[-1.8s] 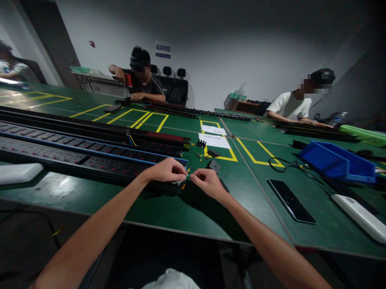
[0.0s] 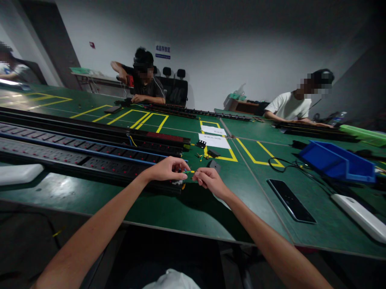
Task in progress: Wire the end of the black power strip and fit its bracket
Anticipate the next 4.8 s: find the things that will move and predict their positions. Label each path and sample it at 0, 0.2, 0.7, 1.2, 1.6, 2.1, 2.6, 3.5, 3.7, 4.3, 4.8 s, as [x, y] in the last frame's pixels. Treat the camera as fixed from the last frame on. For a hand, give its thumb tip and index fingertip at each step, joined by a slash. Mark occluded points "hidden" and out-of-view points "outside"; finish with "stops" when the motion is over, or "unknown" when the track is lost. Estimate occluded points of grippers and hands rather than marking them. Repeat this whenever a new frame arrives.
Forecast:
left hand: [188, 178]/[189, 173] [189, 175]/[189, 170] [188, 166]/[184, 171] [187, 167]/[184, 174] [185, 164]/[177, 173] [183, 162]/[172, 169] [182, 162]/[169, 167] [186, 166]/[183, 175] [186, 166]/[184, 175] [185, 164]/[182, 174] [187, 171]/[182, 177]

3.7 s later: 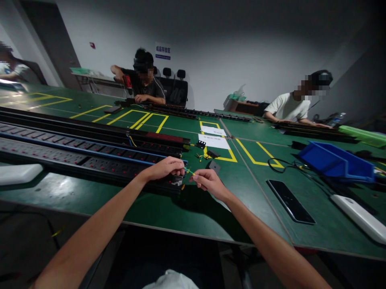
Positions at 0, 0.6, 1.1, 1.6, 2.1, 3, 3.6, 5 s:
short green-yellow ground wire: [189, 170] [188, 173] [188, 172] [190, 176] [191, 176] [187, 178] stops
left hand: [186, 166]/[183, 175] [185, 164]/[181, 175] [187, 171]/[182, 177] [176, 152]/[173, 159] [178, 156]/[175, 164] stops
right hand: [192, 176]/[191, 182] [193, 176]/[191, 182] [194, 174]/[193, 181] [199, 177]/[199, 185] [199, 176]/[198, 185] [192, 178]/[190, 187] [189, 176]/[187, 186] [190, 180]/[195, 184]

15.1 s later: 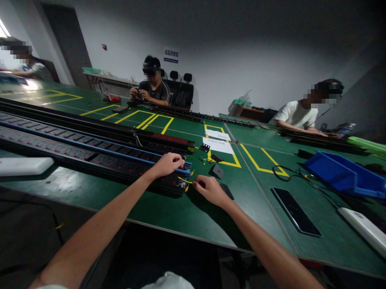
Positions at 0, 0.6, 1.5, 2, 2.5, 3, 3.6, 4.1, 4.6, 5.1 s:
short green-yellow ground wire: [186, 181] [186, 181] [186, 181] [186, 181] [186, 181] [186, 181] [186, 181] [187, 182] [189, 184] [190, 174]
right hand: [195, 183]/[198, 189] [194, 183]/[198, 190] [194, 183]/[198, 190] [195, 183]/[199, 190] [195, 184]/[199, 190] [194, 183]/[199, 190] [195, 184]/[198, 190] [195, 184]/[198, 190] [195, 183]/[197, 189] [197, 174]/[198, 179]

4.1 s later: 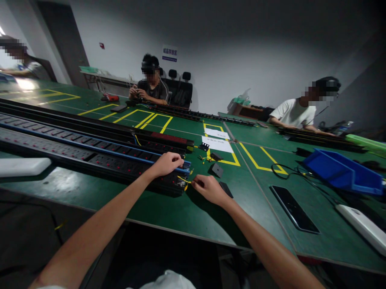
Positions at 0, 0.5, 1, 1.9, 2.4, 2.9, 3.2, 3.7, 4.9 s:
short green-yellow ground wire: [186, 181] [188, 183] [190, 173] [191, 174] [194, 177] [195, 177] [194, 178] [193, 178] [191, 177]
left hand: [184, 161]/[181, 168] [184, 161]/[181, 168] [184, 161]/[181, 168] [187, 169]/[184, 172] [186, 167]/[183, 171] [186, 175]/[186, 173] [185, 178]/[186, 174] stops
right hand: [194, 183]/[197, 189] [194, 182]/[196, 188] [196, 173]/[197, 178] [200, 179]/[196, 176] [204, 179]/[199, 176] [204, 180]/[199, 177] [203, 179]/[199, 176] [202, 183]/[197, 179] [194, 180]/[196, 182]

